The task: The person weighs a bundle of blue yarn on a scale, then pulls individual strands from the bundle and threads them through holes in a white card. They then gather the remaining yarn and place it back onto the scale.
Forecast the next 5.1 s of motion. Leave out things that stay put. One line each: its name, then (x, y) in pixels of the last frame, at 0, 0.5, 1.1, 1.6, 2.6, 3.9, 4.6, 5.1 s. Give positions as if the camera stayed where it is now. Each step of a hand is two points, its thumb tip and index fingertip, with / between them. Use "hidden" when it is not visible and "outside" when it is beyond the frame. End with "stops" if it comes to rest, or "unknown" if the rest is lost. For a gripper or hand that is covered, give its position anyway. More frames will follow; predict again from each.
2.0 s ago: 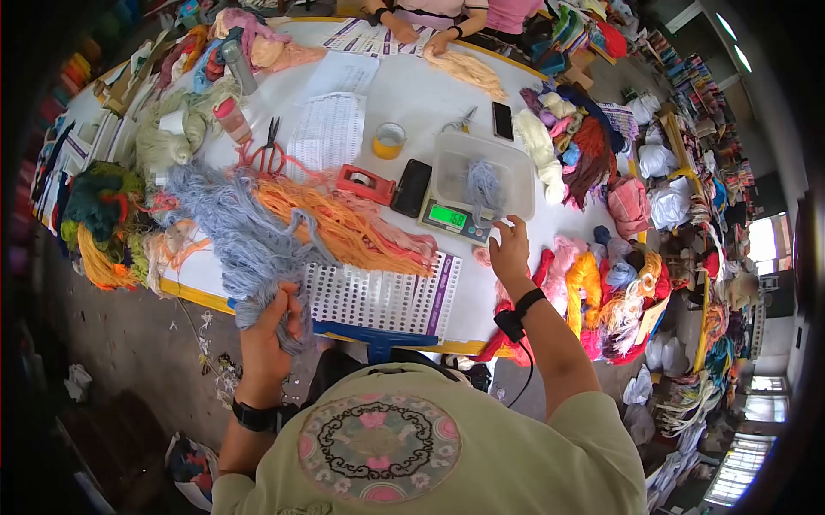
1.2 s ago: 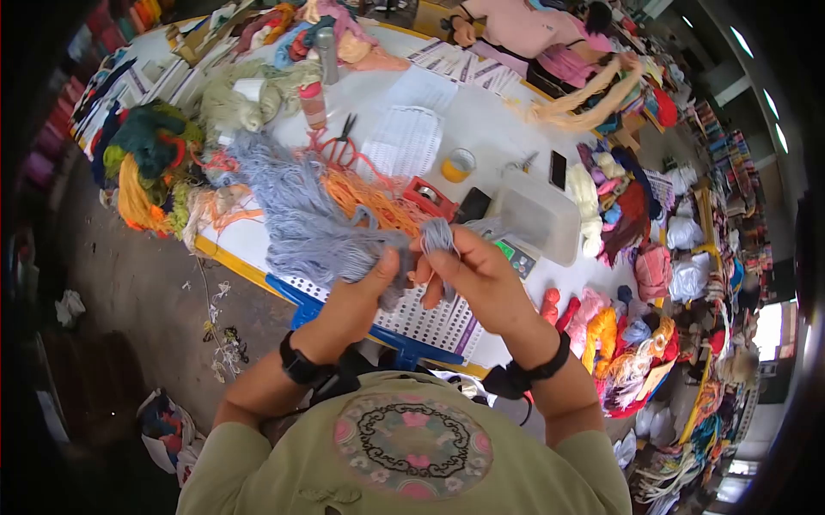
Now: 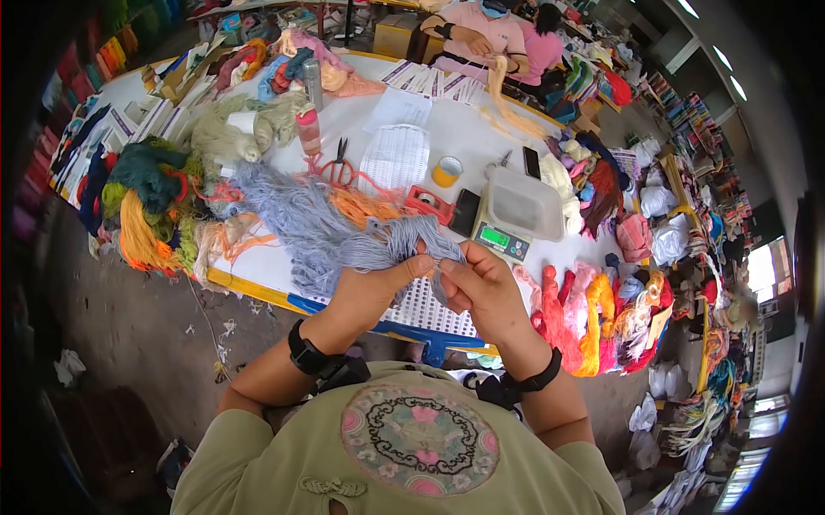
large blue yarn bundle: (365, 252) (375, 248) (374, 255) (360, 260) (362, 277) (366, 256) (455, 239) (330, 220)
small blue yarn bundle: (445, 245) (460, 246) (449, 248) (436, 257) (413, 262) (435, 257) (508, 224) (520, 279)
left hand: (427, 262)/(422, 243) (428, 250)/(437, 245) (438, 257)/(446, 253) (420, 265)/(424, 255) (375, 256)/(424, 242) (421, 259)/(423, 244) (475, 225)/(478, 228) (221, 134)/(229, 141)
right hand: (447, 265)/(443, 265) (470, 242)/(466, 246) (445, 262)/(444, 263) (433, 273)/(432, 270) (420, 296)/(417, 288) (435, 274)/(433, 276) (501, 240)/(496, 245) (585, 287)/(588, 293)

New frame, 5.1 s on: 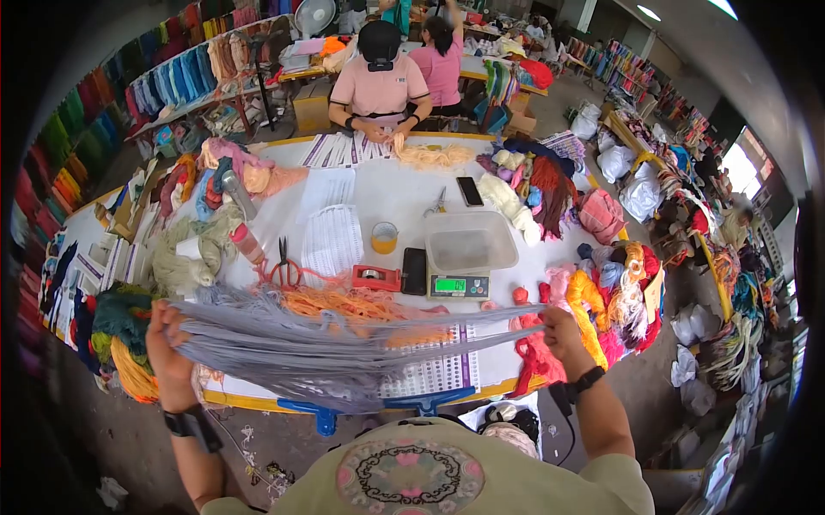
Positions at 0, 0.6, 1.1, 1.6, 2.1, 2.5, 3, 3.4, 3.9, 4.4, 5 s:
large blue yarn bundle: (264, 345) (186, 341) (322, 353) (366, 348) (375, 341) (373, 345) (333, 349) (312, 373) (300, 378) (294, 371) (308, 377)
small blue yarn bundle: (470, 331) (533, 333) (547, 190) (471, 247) (473, 248) (472, 252) (392, 298) (357, 338) (364, 342) (369, 324) (414, 324)
left hand: (153, 300)/(159, 307) (101, 302)/(108, 297) (258, 342)/(277, 345) (331, 347)/(347, 353) (351, 332)/(365, 337) (351, 342)/(366, 348) (365, 322)/(383, 324) (356, 346)/(373, 337) (354, 363)/(357, 344) (342, 362)/(350, 340) (308, 332)/(332, 324)
right hand: (546, 309)/(551, 314) (604, 291)/(606, 297) (625, 106)/(618, 112) (477, 278)/(481, 273) (495, 290)/(493, 275) (486, 287)/(483, 276) (391, 318)/(379, 324) (374, 366)/(366, 366) (377, 356)/(372, 357) (390, 328)/(382, 334) (480, 267)/(478, 278)

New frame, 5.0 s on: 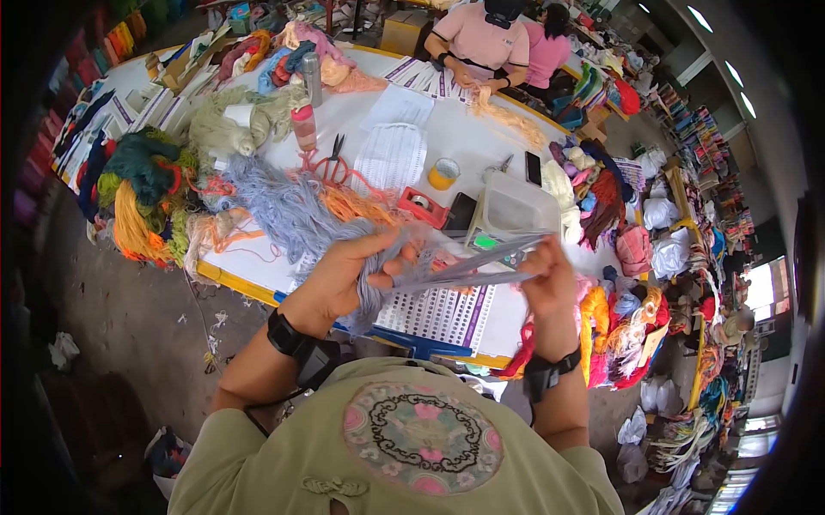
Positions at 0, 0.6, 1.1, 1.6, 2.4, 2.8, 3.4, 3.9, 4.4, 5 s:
large blue yarn bundle: (358, 273) (407, 265) (409, 250) (402, 245) (381, 241) (384, 243) (398, 247) (409, 246) (323, 222) (302, 214)
small blue yarn bundle: (470, 261) (468, 227) (439, 234) (427, 227) (439, 228) (442, 230) (459, 238) (464, 253) (503, 298) (542, 310)
left hand: (385, 223)/(408, 225) (370, 226)/(438, 213) (368, 200)/(436, 204) (352, 189)/(423, 187) (405, 202)/(461, 207) (411, 205)/(460, 211) (439, 228)/(473, 235) (457, 246)/(464, 240) (229, 147)/(238, 151) (238, 152)/(249, 150)
right hand: (555, 234)/(551, 243) (481, 231)/(462, 237) (451, 249)/(462, 232) (447, 248)/(458, 233) (422, 262)/(426, 254) (429, 259)/(432, 249) (449, 260)/(447, 257) (471, 264)/(465, 278) (580, 305)/(582, 312) (613, 291)/(609, 293)

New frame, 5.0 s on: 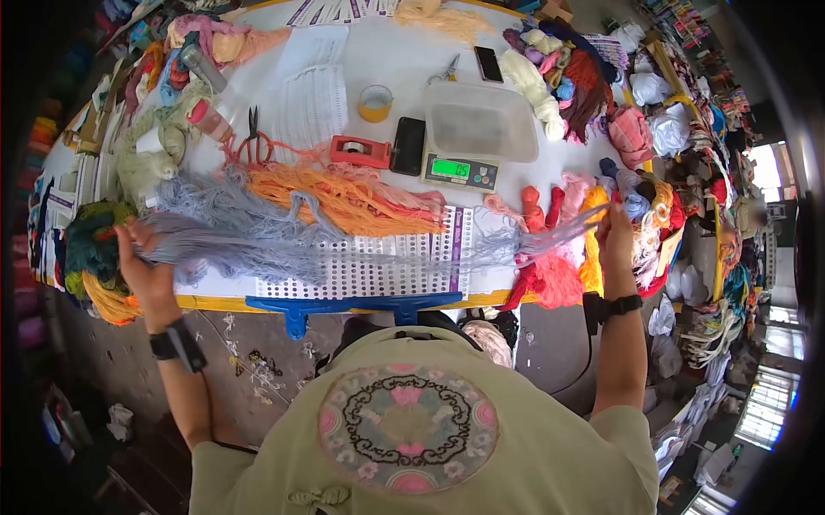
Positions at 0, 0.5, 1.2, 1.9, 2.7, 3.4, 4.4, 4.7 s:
large blue yarn bundle: (206, 245) (241, 279) (232, 297) (242, 275) (311, 282) (309, 304) (250, 333) (259, 332)
small blue yarn bundle: (528, 242) (587, 100) (620, 57) (562, 35) (473, 130) stops
left hand: (120, 230)/(128, 219) (153, 296)/(160, 269) (154, 335)/(151, 322) (177, 313)/(174, 286) (284, 292)/(294, 283) (248, 271)/(330, 226) (220, 323)/(305, 248) (212, 310)/(302, 246)
right hand: (614, 207)/(609, 211) (734, 55)/(727, 52) outside outside (480, 200)/(487, 168) (364, 263)/(366, 253) (317, 289)/(322, 282) (333, 277)/(332, 275)

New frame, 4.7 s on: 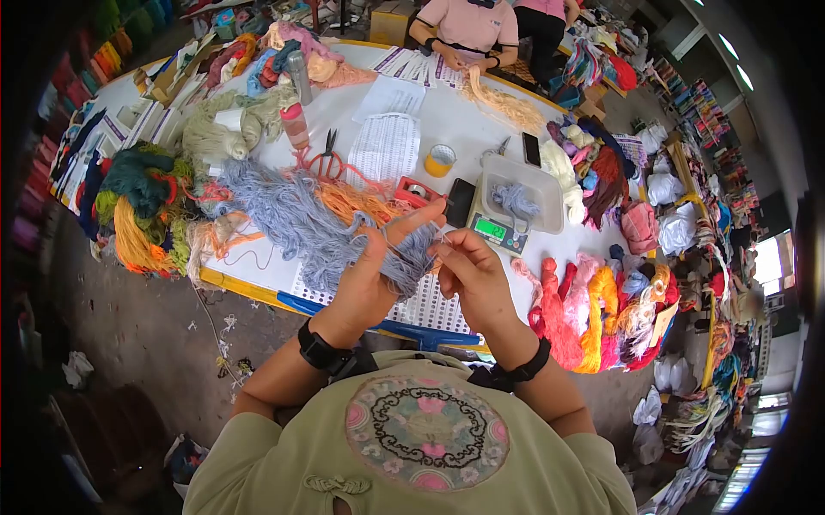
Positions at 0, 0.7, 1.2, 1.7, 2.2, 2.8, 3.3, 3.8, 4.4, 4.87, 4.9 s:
large blue yarn bundle: (387, 261) (392, 264) (383, 262) (386, 255) (389, 247) (392, 243) (372, 262) (306, 286) (340, 248) (402, 254) (402, 254)
left hand: (369, 223)/(440, 211) (394, 235)/(459, 225) (400, 234)/(458, 227) (411, 228)/(459, 220) (421, 220)/(457, 217) (416, 215)/(449, 220) (333, 224)/(358, 247) (218, 265)/(232, 270) (283, 224)/(305, 233) (371, 230)/(388, 244) (372, 229)/(389, 243)
right hand: (444, 246)/(440, 247) (457, 242)/(457, 248) (425, 267)/(423, 259) (424, 262)/(429, 262) (428, 256)/(435, 263) (444, 244)/(442, 255) (562, 182)/(553, 194) (644, 94)/(639, 97) (528, 194)/(528, 194) (535, 244)/(535, 231) (535, 244)/(535, 231)

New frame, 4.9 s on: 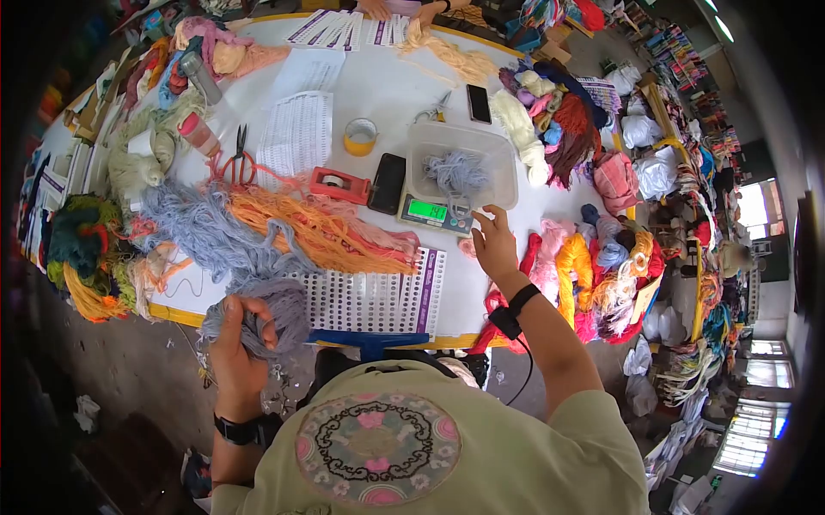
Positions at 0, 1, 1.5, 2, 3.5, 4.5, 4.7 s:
large blue yarn bundle: (268, 317) (229, 329) (210, 357) (223, 311) (261, 274) (259, 278) (244, 274)
small blue yarn bundle: (456, 174) (360, 261) (282, 365) (457, 315) (411, 284) (408, 285) (401, 286)
left hand: (227, 298)/(251, 307) (277, 343)/(286, 307) (256, 378)/(260, 376) (147, 287)/(171, 280) (325, 274)/(326, 280) (312, 271)/(308, 269) (295, 266)/(296, 269)
right hand: (476, 232)/(476, 217) (314, 329)/(314, 320) (290, 383)/(293, 373) (566, 294)/(563, 286) (336, 272)/(340, 267) stops

